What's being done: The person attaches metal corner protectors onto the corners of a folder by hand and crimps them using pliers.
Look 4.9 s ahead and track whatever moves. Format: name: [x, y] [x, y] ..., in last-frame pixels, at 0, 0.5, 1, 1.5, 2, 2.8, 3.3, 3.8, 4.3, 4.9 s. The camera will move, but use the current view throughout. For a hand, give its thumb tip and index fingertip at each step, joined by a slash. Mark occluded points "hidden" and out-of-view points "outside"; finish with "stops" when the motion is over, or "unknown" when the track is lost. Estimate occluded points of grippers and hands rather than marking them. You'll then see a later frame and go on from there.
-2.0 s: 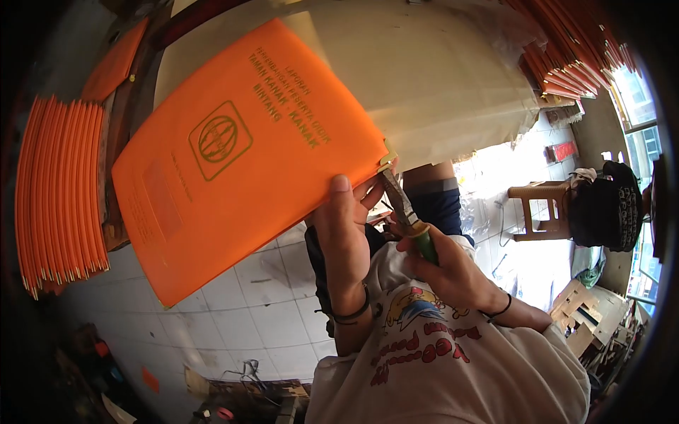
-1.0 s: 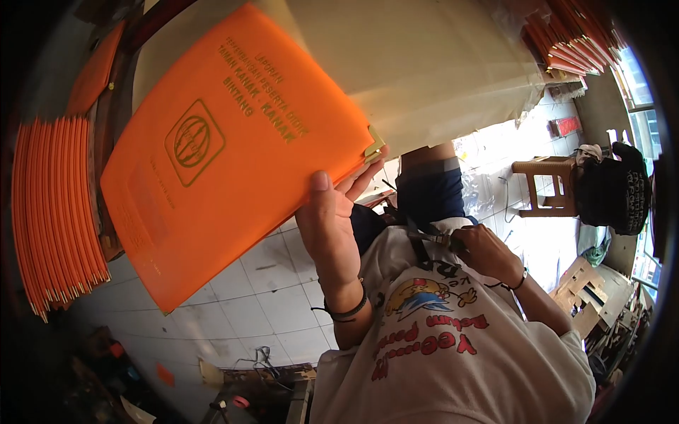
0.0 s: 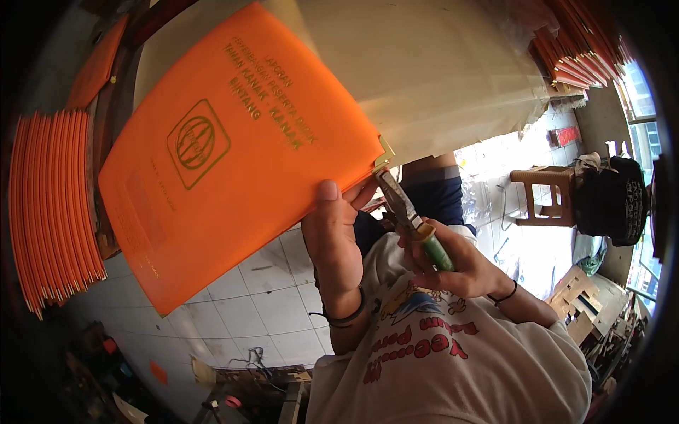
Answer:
orange folder with gold lettering: [231, 157] [230, 159] [229, 159] [226, 159] [211, 160] [199, 174] [260, 150] [250, 104] [245, 110] [234, 107]
green-handled pliers: [415, 224] [412, 219] [410, 221] [412, 220] [416, 217] [421, 244] [540, 172] [501, 187] [457, 207] [465, 186]
gold metal corner protector: [386, 155] [388, 154] [386, 154] [385, 155] [383, 158] [385, 158] [451, 225] [318, 260] [321, 254] [309, 263]
left hand: [314, 180]/[351, 145] [313, 180]/[350, 146] [312, 180]/[348, 144] [316, 180]/[344, 142] [317, 168]/[348, 143] [323, 170]/[350, 145] [410, 218]/[416, 192] [266, 212]/[307, 204] [351, 253]/[300, 197] [330, 250]/[263, 226]
right hand: [419, 282]/[405, 247] [420, 266]/[403, 240] [410, 267]/[406, 245] [414, 268]/[407, 238] [427, 270]/[404, 226] [434, 283]/[436, 280] [538, 227]/[532, 196] [506, 243]/[503, 234] [462, 264]/[469, 250] [470, 244]/[473, 231]

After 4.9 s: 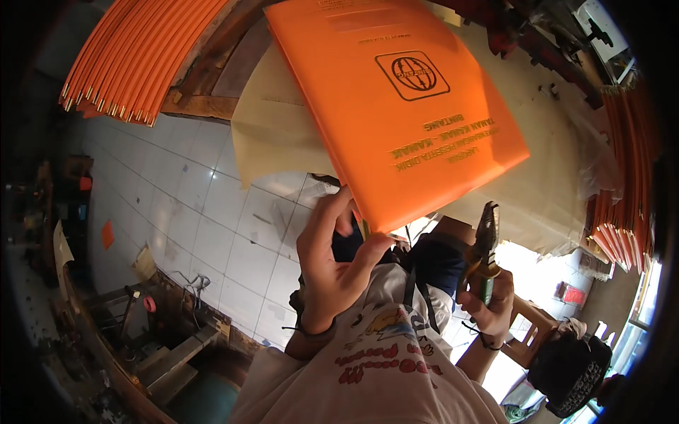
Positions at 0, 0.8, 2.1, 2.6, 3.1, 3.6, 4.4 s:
green-handled pliers: [484, 260] [484, 254] [541, 184] [440, 160] [435, 217] [452, 205] [464, 200]
left hand: [387, 231]/[356, 183] [371, 240]/[357, 177] [379, 249]/[347, 192] [380, 242]/[342, 200] [378, 236]/[349, 237] [393, 232]/[359, 232] [390, 238]/[371, 226]
right hand: [461, 301]/[467, 296] [462, 298]/[472, 299] [441, 229]/[458, 187] [412, 219]/[424, 162] [429, 214]/[440, 187] [433, 198]/[448, 175] [422, 214]/[455, 174]

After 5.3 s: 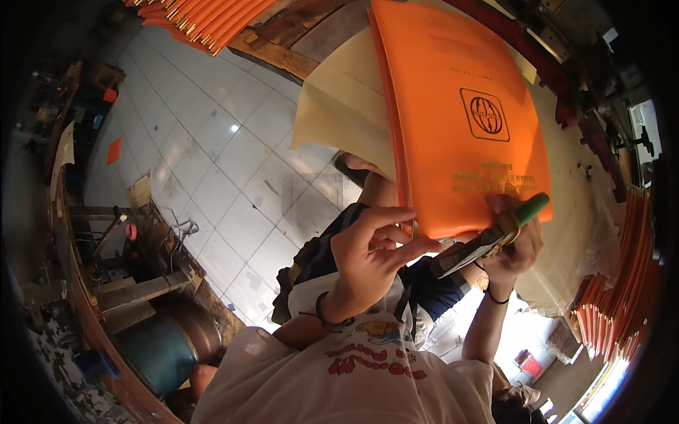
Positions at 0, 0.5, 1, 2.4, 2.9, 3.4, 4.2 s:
orange folder with gold lettering: [465, 127] [470, 120] [470, 112] [467, 129] [462, 140] [461, 148] [459, 148]
green-handled pliers: [496, 233] [498, 235] [472, 225] [558, 225] [576, 223] [577, 211] [575, 209]
gold metal corner protector: [417, 232] [421, 238] [416, 217] [405, 217] [408, 217] [403, 222] [404, 226]
left hand: [432, 241]/[409, 222] [425, 247]/[417, 222] [419, 222]/[417, 203] [414, 291]/[384, 281] [408, 299]/[382, 283] [406, 290]/[390, 295] [416, 290]/[401, 296]
right hand: [476, 224]/[494, 214] [481, 221]/[496, 205] [466, 228]/[479, 210] [528, 227]/[526, 207] [564, 239]/[528, 209] [587, 239]/[546, 210] [589, 230]/[550, 214]

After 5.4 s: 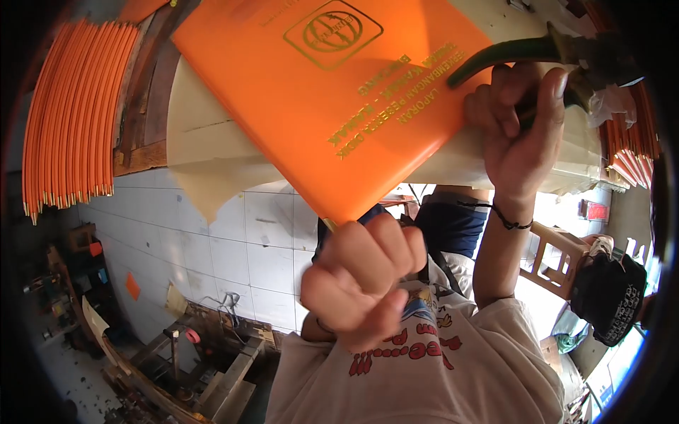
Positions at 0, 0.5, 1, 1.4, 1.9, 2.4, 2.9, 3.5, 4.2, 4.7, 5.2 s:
orange folder with gold lettering: [334, 74] [325, 80] [326, 81] [328, 73] [328, 70] [333, 68] [370, 73] [366, 74] [361, 69] [316, 71] [318, 64]
green-handled pliers: [568, 66] [564, 67] [561, 63] [561, 66] [564, 66] [566, 66] [551, 74] [559, 67] [565, 67] [559, 60] [564, 60]
gold metal corner protector: [330, 225] hidden hidden hidden hidden [339, 230] [358, 229] [356, 230] [352, 230] [337, 226] [342, 223]
left hand: [413, 295]/[353, 314] [280, 325]/[287, 281] [276, 333]/[288, 285] [381, 305]/[293, 331] [366, 304]/[272, 298] [462, 289]/[473, 293] [466, 290]/[451, 293] [467, 286]/[452, 292] [462, 284]/[451, 290] [311, 229]/[293, 207] [331, 225]/[300, 184]
right hand: [557, 72]/[506, 96] [560, 76]/[511, 92] [556, 75]/[511, 94] [552, 74]/[512, 95] [547, 69]/[510, 91] [537, 66]/[507, 72] [531, 61]/[501, 95] [539, 67]/[507, 93] [541, 68]/[513, 88] [535, 63]/[507, 65] [523, 68]/[503, 68]

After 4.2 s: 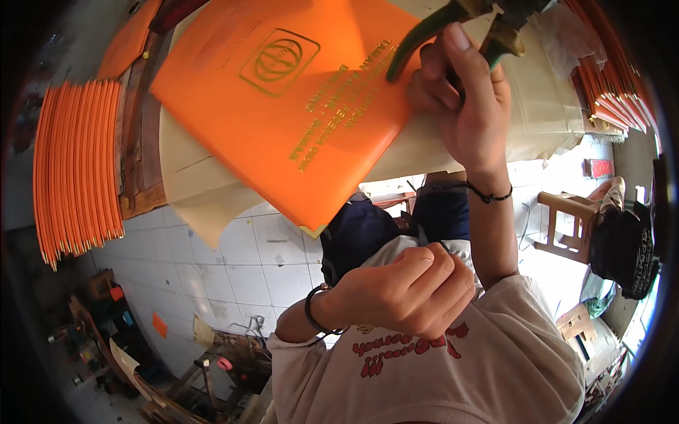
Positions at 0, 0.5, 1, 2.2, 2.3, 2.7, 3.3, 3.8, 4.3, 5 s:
orange folder with gold lettering: [292, 93] [278, 96] [275, 88] [275, 84] [273, 85] [269, 89] [275, 134] [272, 132] [273, 139] [278, 132]
green-handled pliers: [486, 23] [484, 19] [483, 17] [487, 16] [487, 19] [488, 21] [487, 23] [486, 22] [488, 24] [555, 150]
gold metal corner protector: [313, 231] [316, 230] [317, 227] [314, 232] [314, 234] [323, 232] [404, 261] [412, 254] stops
left hand: [442, 267]/[431, 274] [294, 237]/[273, 221] [307, 230]/[275, 200] [293, 231]/[268, 191] [297, 231]/[273, 189] [306, 229]/[282, 182] [391, 266]/[348, 225] [403, 263]/[345, 213] [388, 257]/[345, 212] [389, 256]/[346, 208]
right hand: [462, 35]/[438, 64] [460, 31]/[433, 43] [444, 42]/[423, 49] [448, 34]/[435, 53] [450, 37]/[437, 57] [450, 36]/[439, 69] [450, 41]/[440, 64] [447, 38]/[440, 65] [453, 38]/[444, 72] [504, 203]/[503, 188]

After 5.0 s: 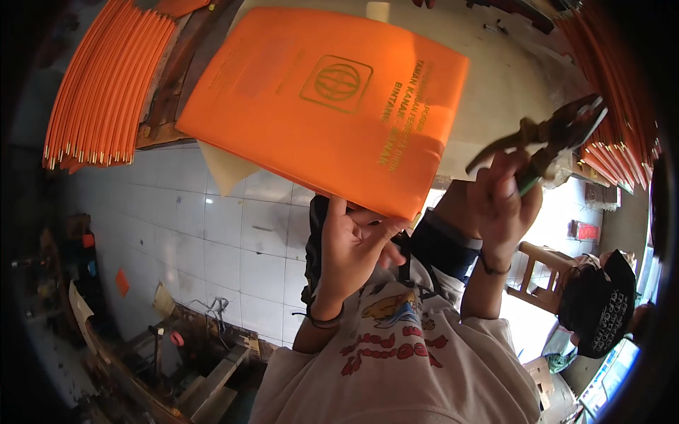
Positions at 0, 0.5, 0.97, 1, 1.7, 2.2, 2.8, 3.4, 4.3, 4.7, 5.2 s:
orange folder with gold lettering: [327, 102] [334, 101] [340, 104] stops
green-handled pliers: [537, 146] [472, 171] [467, 176] [469, 178] [505, 208] [507, 210] [489, 221] [483, 227] [489, 226] stops
gold metal corner protector: [414, 223] [419, 216] [424, 211] [426, 208] stops
left hand: [399, 217]/[369, 174] [407, 207]/[383, 174] [414, 203]/[412, 200] [416, 201]/[413, 199] [411, 238]/[382, 261] [412, 234]/[399, 266] [416, 230]/[400, 254] [414, 237]/[400, 255] [376, 249]/[370, 248] [407, 287]/[369, 280] [418, 250]/[378, 254]
right hand: [498, 177]/[498, 172] [427, 211]/[451, 204] [435, 208]/[447, 211] [437, 208]/[449, 213] [485, 228]/[487, 237] [486, 221]/[489, 227] [480, 234]/[490, 226] [475, 239]/[488, 233] [475, 241]/[496, 219] [475, 239]/[494, 217] [477, 243]/[496, 224]

